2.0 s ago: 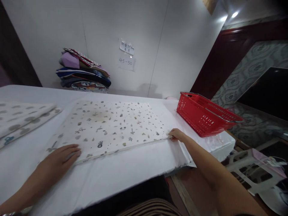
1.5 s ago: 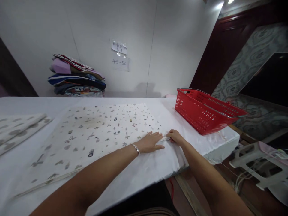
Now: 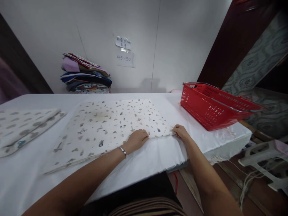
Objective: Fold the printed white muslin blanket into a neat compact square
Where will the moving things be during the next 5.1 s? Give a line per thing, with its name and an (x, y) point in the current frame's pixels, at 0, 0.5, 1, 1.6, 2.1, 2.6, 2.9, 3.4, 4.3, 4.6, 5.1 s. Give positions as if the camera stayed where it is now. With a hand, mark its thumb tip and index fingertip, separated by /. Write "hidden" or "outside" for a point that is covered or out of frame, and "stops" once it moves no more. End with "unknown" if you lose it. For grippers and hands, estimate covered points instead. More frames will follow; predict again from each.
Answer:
left hand: (148, 138)/(148, 141) (146, 137)/(145, 140) (146, 138)/(145, 142) (144, 139)/(146, 140) (144, 139)/(145, 142) (145, 142)/(148, 141) (148, 140)/(150, 142) (158, 138)/(159, 140) (157, 139)/(161, 137) (155, 140)/(159, 138) (137, 144)/(138, 145)
right hand: (172, 130)/(174, 130) (172, 130)/(174, 130) (173, 130)/(174, 130) (172, 130)/(174, 130) (172, 130)/(174, 130) (172, 130)/(173, 130) (172, 130)/(174, 130) (172, 130)/(173, 130) (168, 133)/(167, 135) (164, 136)/(162, 137) (165, 136)/(164, 138)

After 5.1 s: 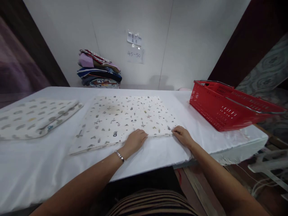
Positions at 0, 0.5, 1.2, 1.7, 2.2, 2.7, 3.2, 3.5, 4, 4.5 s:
white muslin blanket with small animal prints: (124, 118) (126, 117) (130, 116) (130, 117) stops
left hand: (147, 137)/(147, 138) (146, 137)/(145, 138) (130, 141)/(132, 139) (128, 142)/(129, 144) (123, 144)/(125, 144) (101, 147)/(105, 146) (102, 149)/(104, 150) (97, 151)/(101, 149) (74, 157)/(82, 153) (71, 160)/(79, 152)
right hand: (174, 132)/(172, 133) (172, 131)/(171, 133) (152, 136)/(149, 138) (152, 136)/(149, 137) (133, 142)/(130, 142) (134, 141)/(131, 143) (125, 144)/(122, 146) (114, 147)/(112, 148) stops

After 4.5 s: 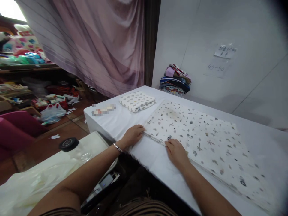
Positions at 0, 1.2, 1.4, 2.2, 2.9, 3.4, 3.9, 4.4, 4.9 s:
left hand: (142, 133)/(146, 132) (142, 130)/(144, 128) (143, 128)/(144, 128) (145, 132)/(145, 130) (141, 131)/(143, 131) (139, 132)/(145, 131) (148, 135)/(150, 137) (155, 126)/(154, 119) (156, 124)/(155, 119)

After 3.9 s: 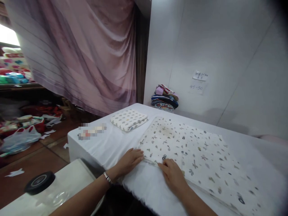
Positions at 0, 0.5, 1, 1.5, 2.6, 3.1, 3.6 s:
left hand: (143, 157)/(145, 159) (150, 145)/(148, 137) (151, 143)/(150, 137) (155, 156)/(157, 148) (153, 145)/(153, 138) (145, 141)/(142, 135) (140, 148)/(137, 149)
right hand: (164, 168)/(158, 167) (164, 168)/(158, 166) (164, 169)/(159, 166) (162, 170)/(159, 166) (230, 176)/(232, 169) (240, 184)/(235, 177) unknown

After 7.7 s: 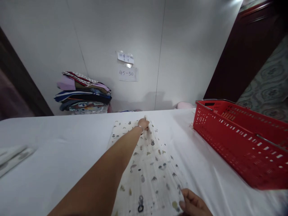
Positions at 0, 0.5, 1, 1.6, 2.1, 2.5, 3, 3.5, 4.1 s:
white muslin blanket with small animal prints: hidden hidden (144, 161) (144, 165) (144, 168) (146, 169) (146, 176) (144, 178) (142, 173)

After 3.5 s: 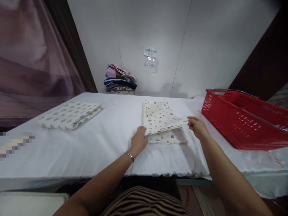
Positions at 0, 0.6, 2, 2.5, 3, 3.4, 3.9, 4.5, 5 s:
white muslin blanket with small animal prints: (161, 120) (159, 121) (139, 128) (139, 128) (140, 124) (142, 122) (142, 121) stops
right hand: (188, 121)/(188, 118) (184, 138)/(183, 135) (169, 118)/(168, 117) unknown

